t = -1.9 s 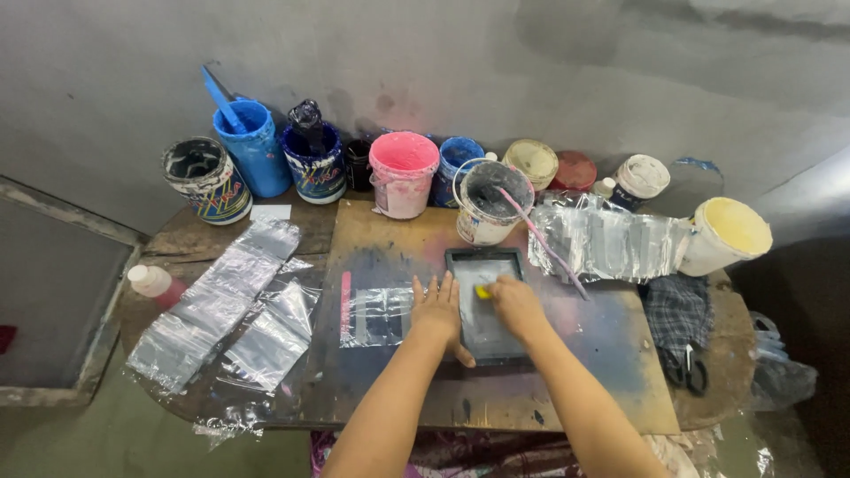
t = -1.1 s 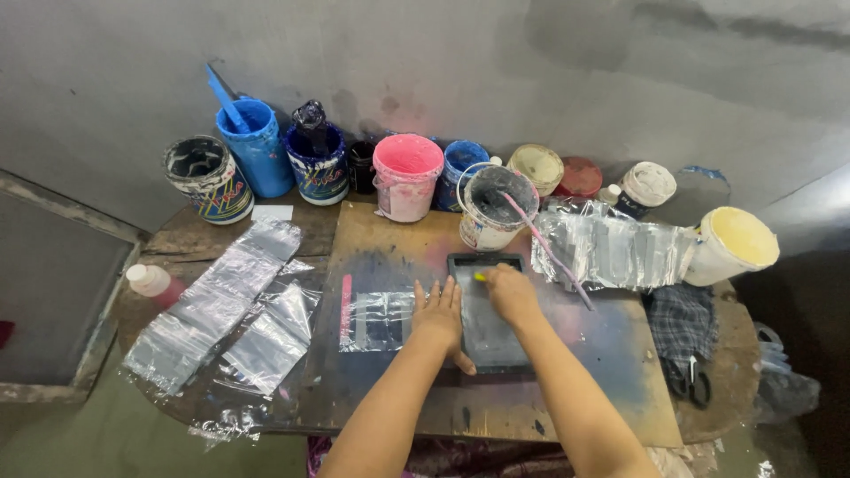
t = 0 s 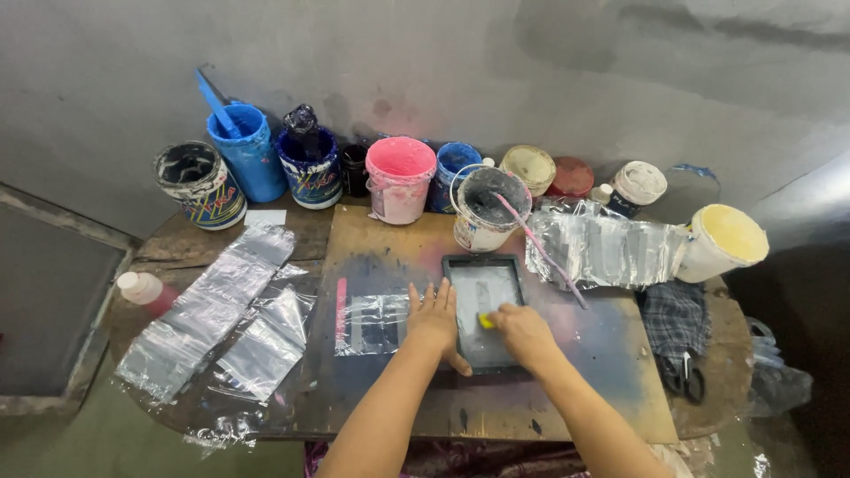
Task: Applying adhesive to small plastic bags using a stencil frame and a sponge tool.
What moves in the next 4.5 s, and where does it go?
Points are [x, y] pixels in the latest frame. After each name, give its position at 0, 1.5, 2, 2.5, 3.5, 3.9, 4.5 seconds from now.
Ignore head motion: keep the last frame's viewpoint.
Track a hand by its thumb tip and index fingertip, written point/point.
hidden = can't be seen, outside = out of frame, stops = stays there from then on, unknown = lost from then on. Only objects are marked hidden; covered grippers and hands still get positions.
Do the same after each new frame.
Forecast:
yellow sponge tool: [486, 320] [491, 310] [491, 276] [485, 313] [508, 362] stops
right hand: [500, 322]/[491, 324] [503, 320]/[497, 317] [498, 276]/[494, 281] [498, 312]/[493, 319] [542, 343]/[536, 331] [565, 326]/[551, 316] [524, 347]/[525, 330]

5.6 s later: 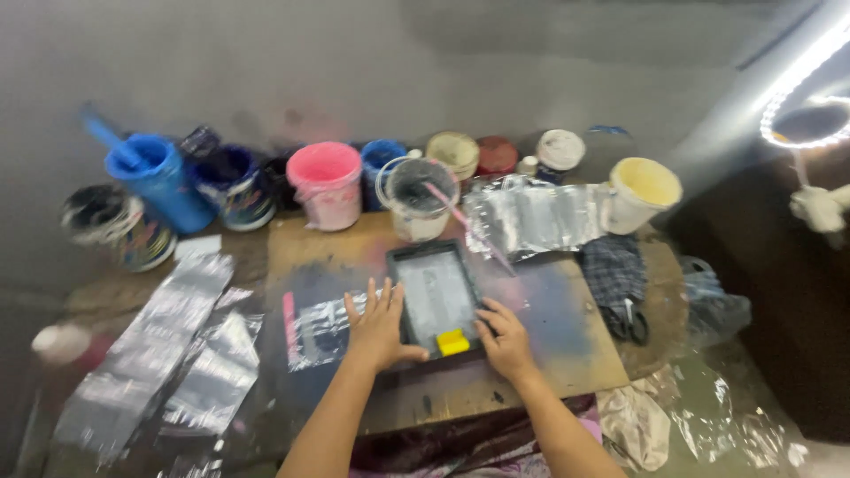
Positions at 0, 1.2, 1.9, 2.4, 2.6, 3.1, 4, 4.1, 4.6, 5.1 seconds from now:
small black stencil frame: [437, 300] [445, 301] [445, 298] [446, 291] [449, 292] [526, 333] [539, 321] stops
strip of clear plastic bags: [332, 331] [332, 331] [332, 331] [332, 331] [332, 331] [332, 331] [362, 330] [363, 329] [358, 325] [341, 329]
left hand: [432, 360]/[400, 287] [432, 374]/[380, 321] [431, 375]/[379, 323] [432, 375]/[379, 322] [431, 375]/[379, 322] [431, 374]/[385, 320] [287, 343]/[280, 339] [290, 336]/[282, 331] [291, 322]/[289, 313] [283, 330]/[284, 328]
right hand: [479, 322]/[477, 314] [485, 310]/[489, 301] [487, 309]/[488, 299] [488, 308]/[489, 299] [491, 309]/[491, 300] [573, 348]/[573, 335] [465, 277]/[463, 271] [459, 276]/[458, 271] [454, 276]/[456, 270] [436, 270]/[437, 269]

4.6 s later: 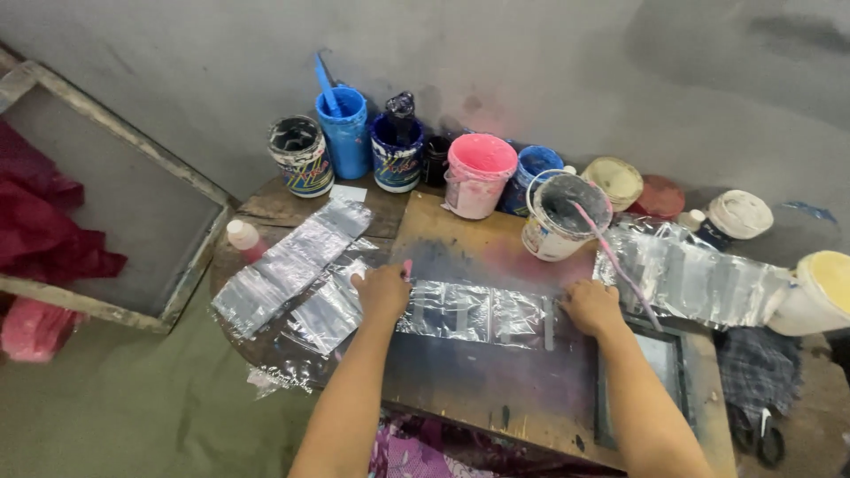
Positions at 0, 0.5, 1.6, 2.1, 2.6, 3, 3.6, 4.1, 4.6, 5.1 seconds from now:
strip of clear plastic bags: [481, 313] [469, 312] [478, 316] [475, 317] [413, 298] [288, 254] [283, 252] [288, 252] [286, 255] [301, 267]
left hand: [404, 285]/[403, 277] [398, 290]/[398, 288] [400, 306]/[395, 305] [395, 304]/[394, 305] [349, 304]/[344, 297] [241, 304]/[236, 304] [246, 303]/[241, 304] [244, 302]/[241, 303] [239, 310]/[231, 310] [374, 320]/[355, 291]
right hand: [564, 302]/[567, 297] [550, 290]/[551, 289] [566, 310]/[567, 296] [553, 313]/[564, 297] [508, 275]/[515, 258] [387, 217]/[385, 202] [365, 205]/[360, 193] [366, 198]/[361, 187] [364, 193]/[363, 184] [370, 289]/[373, 291]

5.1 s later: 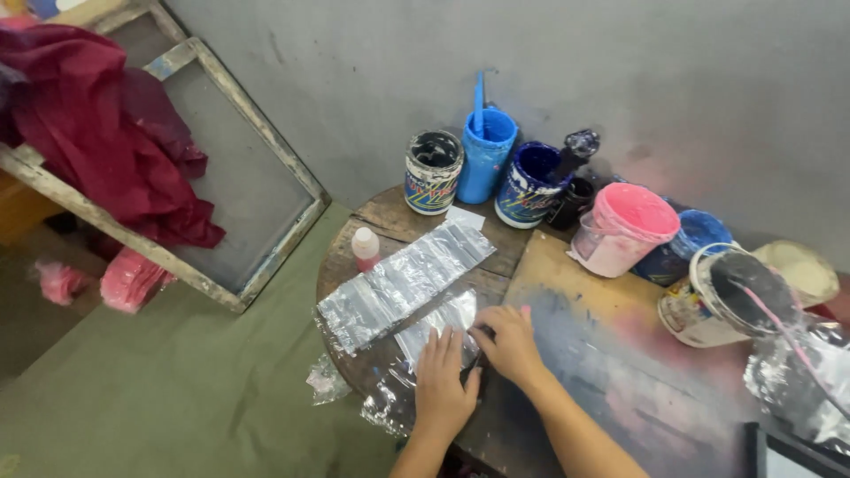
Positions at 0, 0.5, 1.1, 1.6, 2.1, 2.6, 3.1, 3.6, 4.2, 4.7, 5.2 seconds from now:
strip of clear plastic bags: [430, 345] [596, 406] [639, 378] [624, 384] [643, 407] [649, 401] [646, 401] [648, 402] [646, 404] [655, 407] [662, 409]
left hand: [476, 368]/[460, 331] [526, 378]/[532, 366] [587, 399]/[576, 363] [614, 434]/[592, 387] [569, 396]/[571, 373] [600, 398]/[586, 354] [590, 392]/[574, 353] [592, 394]/[572, 353] [582, 385]/[570, 345] [561, 378]/[566, 341] [573, 387]/[570, 344]
right hand: [473, 330]/[476, 332] [648, 400]/[663, 403] [656, 411]/[662, 398] [627, 378]/[648, 353] [646, 434]/[677, 409] [639, 431]/[670, 405] [633, 419]/[664, 392] [642, 416]/[672, 394] [643, 418]/[683, 399] [540, 351]/[555, 320] [551, 342]/[556, 328]

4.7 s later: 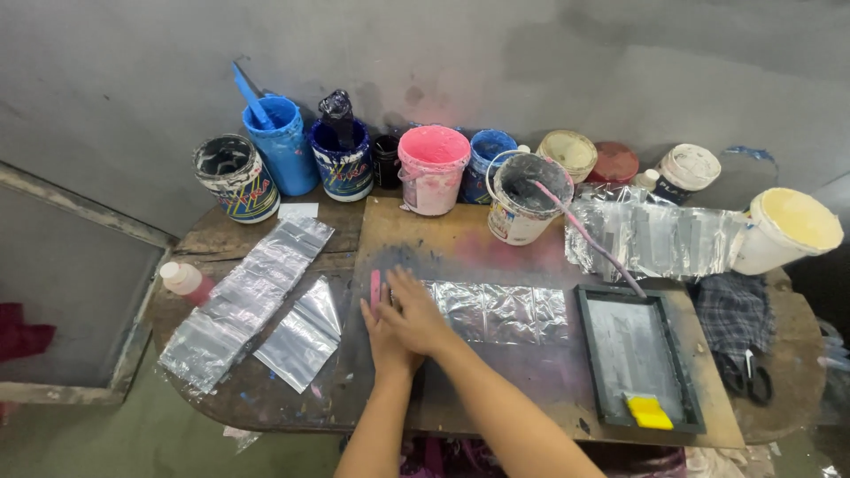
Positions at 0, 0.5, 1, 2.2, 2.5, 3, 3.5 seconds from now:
left hand: [420, 320]/[414, 287] [428, 323]/[417, 287] [411, 315]/[408, 289] [411, 314]/[405, 290] [423, 321]/[397, 287] [448, 305]/[406, 264] [431, 297]/[423, 272]
right hand: [387, 305]/[400, 271] [387, 293]/[403, 278] [419, 302]/[447, 279] [501, 314]/[539, 292] stops

